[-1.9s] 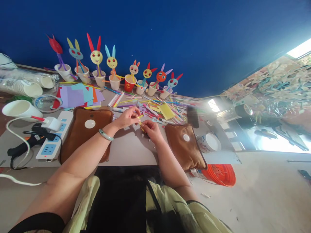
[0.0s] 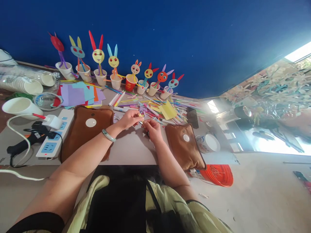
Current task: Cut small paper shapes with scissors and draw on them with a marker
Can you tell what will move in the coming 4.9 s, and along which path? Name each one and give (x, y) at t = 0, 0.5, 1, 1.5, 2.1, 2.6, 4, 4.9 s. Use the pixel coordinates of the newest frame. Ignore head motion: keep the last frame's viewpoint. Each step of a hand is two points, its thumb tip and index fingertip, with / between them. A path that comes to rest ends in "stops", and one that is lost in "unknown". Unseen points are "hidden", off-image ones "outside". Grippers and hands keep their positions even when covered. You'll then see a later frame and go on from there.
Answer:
left hand: (144, 118)/(139, 120) (143, 114)/(137, 120) (143, 113)/(137, 119) (141, 111)/(138, 115) (147, 120)/(148, 118) (146, 117)/(142, 120) (142, 116)/(139, 116) (142, 115)/(139, 115)
right hand: (144, 120)/(143, 125) (144, 120)/(144, 124) (143, 121)/(144, 124) (143, 120)/(145, 125) (147, 119)/(147, 125) (147, 118)/(143, 124) (152, 134)/(155, 135) (154, 133)/(154, 131)

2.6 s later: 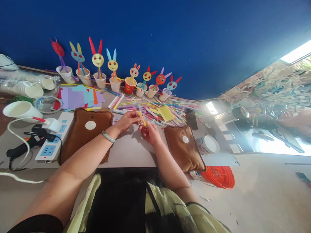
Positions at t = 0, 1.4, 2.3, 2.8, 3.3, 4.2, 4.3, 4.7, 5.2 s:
small yellow paper piece: (142, 118) (139, 116) (139, 115) (140, 117) (140, 118) (140, 120) (141, 122) (145, 128) (141, 117)
black-handled scissors: hidden (147, 130) (147, 129) (149, 131) (153, 129) (159, 119) (159, 119) (157, 117) (151, 130)
left hand: (144, 119)/(140, 122) (141, 119)/(137, 118) (140, 118)/(138, 117) (141, 119)/(138, 118) (141, 119)/(138, 118) (144, 122)/(139, 120) (144, 124)/(139, 121) (146, 128)/(143, 127) (141, 118)/(138, 119)
right hand: (145, 120)/(142, 126) (151, 135)/(154, 137) (153, 135)/(153, 133) (154, 137)/(155, 136) (155, 134)/(155, 132) (148, 124)/(153, 124) (148, 122)/(154, 123) (147, 123)/(153, 122) (146, 135)/(153, 135)

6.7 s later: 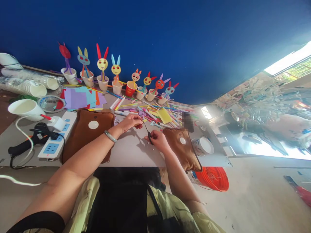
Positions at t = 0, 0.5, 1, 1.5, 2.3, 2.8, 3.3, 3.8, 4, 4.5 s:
small yellow paper piece: (142, 120) (142, 119) (143, 124) (148, 124) (147, 125) stops
black-handled scissors: (148, 133) (148, 134) (155, 121) (166, 119) (163, 120) (161, 118) (162, 120) stops
left hand: (143, 123)/(142, 123) (143, 123)/(142, 124) (146, 122)/(143, 122) (147, 125)/(144, 124) (148, 126)/(144, 127) (148, 128)/(145, 128) (148, 126)/(144, 127) (148, 127)/(145, 129) (148, 128)/(145, 129) (148, 131)/(145, 128)
right hand: (143, 137)/(151, 139) (144, 136)/(152, 141) (143, 128)/(148, 127) (153, 123)/(157, 124) (150, 124)/(154, 125) (149, 124)/(154, 124) (149, 125)/(153, 124) stops

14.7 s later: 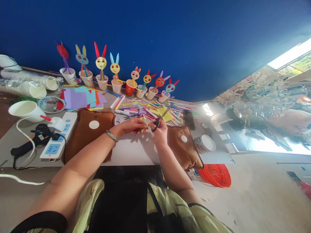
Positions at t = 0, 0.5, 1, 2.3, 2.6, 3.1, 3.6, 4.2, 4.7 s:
small yellow paper piece: (145, 129) (145, 128) (147, 126) (146, 128) (147, 125) (145, 119) (148, 126) (146, 129) (144, 119)
black-handled scissors: (161, 118) (160, 119) (163, 117) (161, 118) (162, 117) (160, 119) (166, 117) (160, 116) (149, 129)
left hand: (149, 127)/(146, 129) (150, 127)/(145, 129) (149, 129)/(147, 130) (148, 130)/(145, 128) (147, 129)/(145, 126) (145, 118)/(141, 119) (147, 128)/(145, 128) (148, 128)/(145, 127) (144, 119)/(141, 118)
right hand: (150, 122)/(154, 124) (149, 123)/(153, 124) (151, 121)/(156, 122) (150, 122)/(154, 123) (151, 121)/(156, 122) (149, 123)/(153, 124) (154, 120)/(158, 120) (149, 121)/(154, 122) (142, 132)/(146, 131)

